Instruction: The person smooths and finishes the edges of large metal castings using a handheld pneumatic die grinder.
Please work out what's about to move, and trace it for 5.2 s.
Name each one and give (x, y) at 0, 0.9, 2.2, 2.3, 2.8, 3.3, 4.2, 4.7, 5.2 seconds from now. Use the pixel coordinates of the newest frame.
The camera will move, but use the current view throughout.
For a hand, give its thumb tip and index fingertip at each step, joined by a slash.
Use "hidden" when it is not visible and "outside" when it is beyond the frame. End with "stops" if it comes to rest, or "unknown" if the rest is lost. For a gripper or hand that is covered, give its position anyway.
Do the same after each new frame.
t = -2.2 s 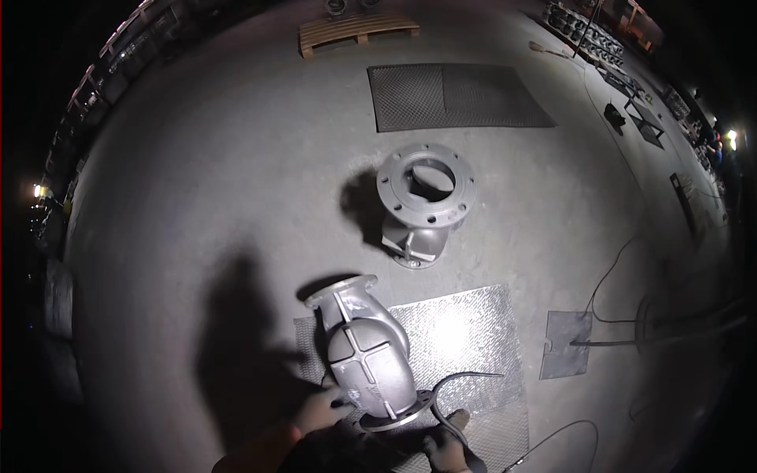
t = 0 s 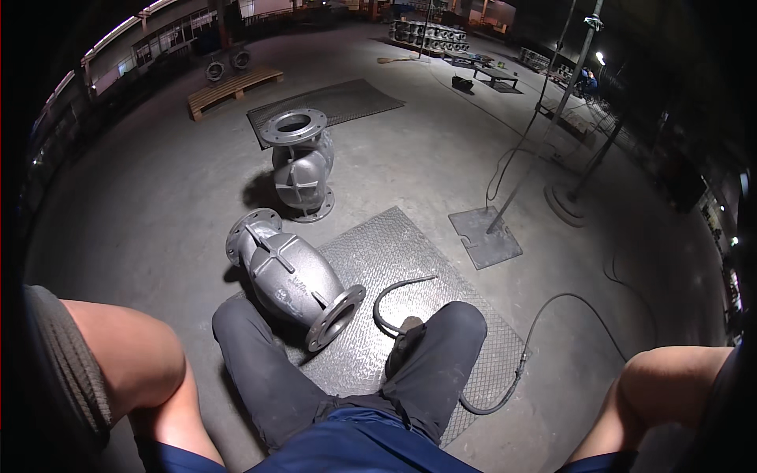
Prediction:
large silver flanged valve casting: (287, 276) (287, 276) (287, 276) (291, 274) (297, 276) (299, 305) (294, 279) (291, 273) (291, 273)
pneumatic die grinder with hose: (420, 279) (420, 279) (420, 279) (420, 279) (420, 279) (420, 279) (379, 207) (382, 255) (378, 264)
left hand: (75, 359)/(65, 336) (264, 296)/(266, 264) (235, 202)/(231, 198) (241, 202)/(235, 204) (264, 216)/(259, 231) (243, 216)/(238, 221) (273, 207)/(260, 204) (357, 273)/(385, 289) (379, 296)/(379, 285)

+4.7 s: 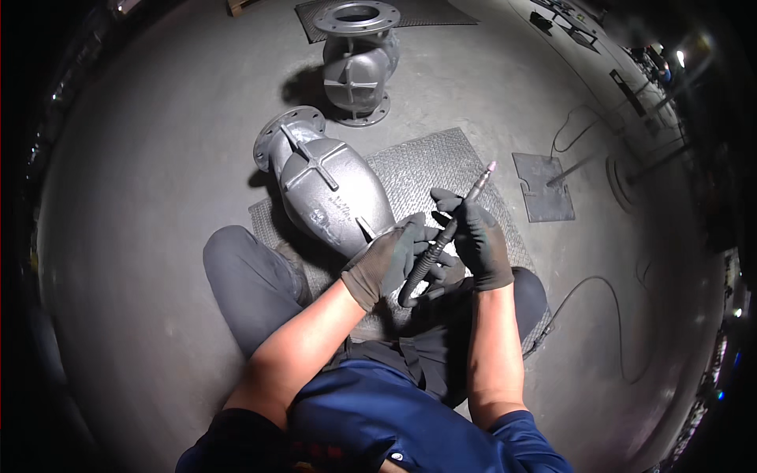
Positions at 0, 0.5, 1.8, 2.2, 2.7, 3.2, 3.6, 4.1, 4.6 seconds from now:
large silver flanged valve casting: (331, 192) (331, 192) (321, 182) (320, 179) (318, 178) (319, 179) stops
pneumatic die grinder with hose: (466, 203) (452, 207) (319, 141) (316, 142) (321, 149) (328, 151) (332, 156) (344, 144) (331, 145)
left hand: (418, 212)/(446, 235) (435, 241)/(436, 226) (333, 195)/(299, 168) (330, 194)/(300, 165) (331, 189)/(301, 169) (335, 190)/(303, 167) (335, 191)/(309, 177) (326, 195)/(298, 173) (329, 199)/(302, 176)
right hand: (464, 199)/(438, 203) (441, 214)/(426, 215) (318, 139)/(317, 139) (320, 141)/(321, 140) (324, 146)/(325, 147) (332, 147)/(335, 150) (333, 155)/(334, 158) (344, 142)/(346, 145) (336, 148)/(335, 147)

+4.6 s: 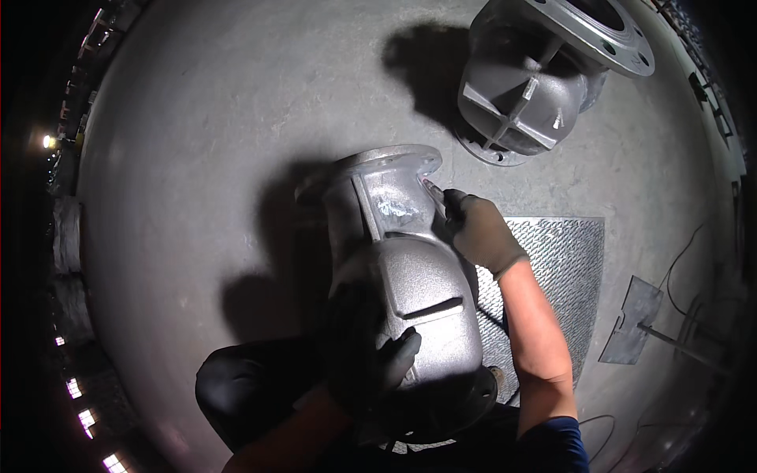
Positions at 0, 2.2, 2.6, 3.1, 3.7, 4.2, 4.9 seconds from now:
large silver flanged valve casting: (405, 290) (386, 293) (387, 290) (387, 290) (394, 315) (403, 324) (417, 277)
pneumatic die grinder with hose: (441, 201) (370, 183) (420, 149) (422, 164) (519, 400) (482, 406) (578, 301)
left hand: (404, 341)/(374, 294) (431, 335)/(398, 300) (427, 333)/(395, 300) (427, 333)/(395, 300) (429, 317)/(400, 283) (310, 167)/(305, 165) (299, 172)/(299, 190)
right hand: (447, 217)/(446, 205) (415, 196)/(388, 177) (443, 160)/(428, 148) (449, 171)/(439, 164) (518, 389)/(523, 381) (453, 399)/(467, 392) (547, 307)/(558, 287)

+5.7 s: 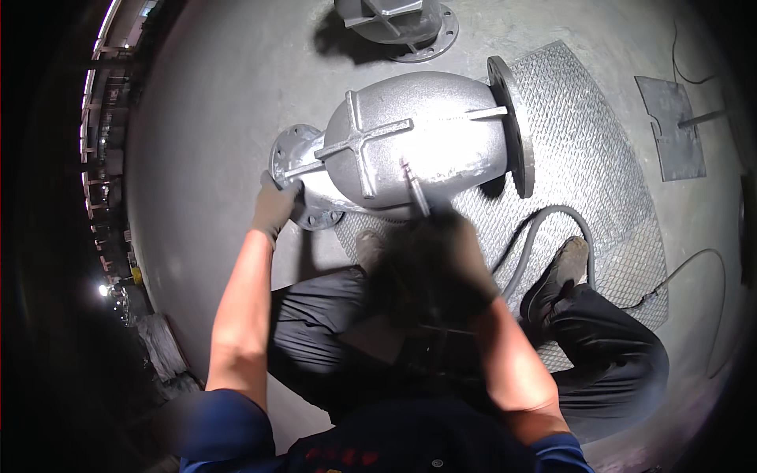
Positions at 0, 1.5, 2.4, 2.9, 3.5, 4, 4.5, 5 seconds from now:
large silver flanged valve casting: (402, 144) (401, 143) (404, 143) (400, 146) (429, 144) (500, 159) (512, 171) (510, 172)
pneumatic die grinder with hose: (420, 199) (383, 224) (456, 197) (558, 75) (588, 121) (593, 230) (587, 233) (558, 244)
left hand: (292, 181)/(277, 177) (304, 207)/(276, 202) (309, 203)/(281, 198) (279, 140)/(304, 150) (291, 122)/(306, 127) (394, 112)/(371, 79) (385, 170)/(377, 117) (378, 194)/(367, 134)
right hand: (414, 222)/(413, 213) (379, 254)/(383, 215) (456, 225)/(457, 183) (548, 83)/(554, 90) (579, 125)/(581, 142) (590, 223)/(585, 229) (588, 244)/(586, 220) (552, 259)/(555, 231)

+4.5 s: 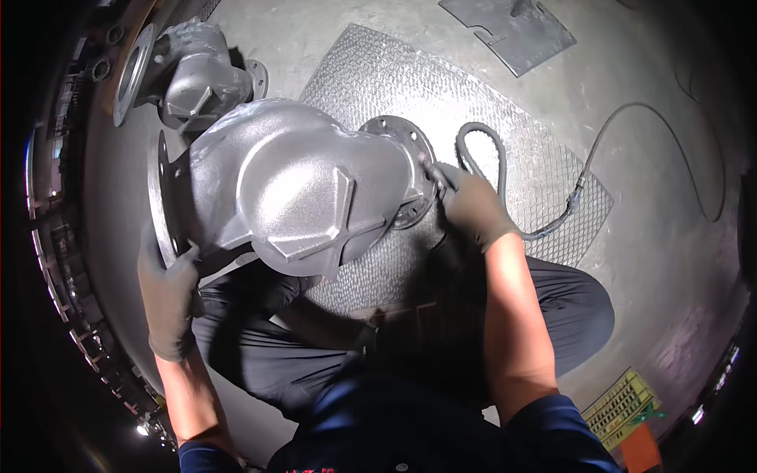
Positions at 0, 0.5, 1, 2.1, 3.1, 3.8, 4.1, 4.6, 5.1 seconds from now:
pneumatic die grinder with hose: (440, 180) (428, 203) (430, 191) (427, 194) stops
left hand: (189, 251)/(178, 219) (192, 267)/(174, 235) (189, 268)/(167, 233) (178, 280)/(160, 249) stops
right hand: (444, 190)/(436, 168) (428, 220)/(419, 193) (435, 201)/(426, 198) (440, 210)/(420, 197) stops

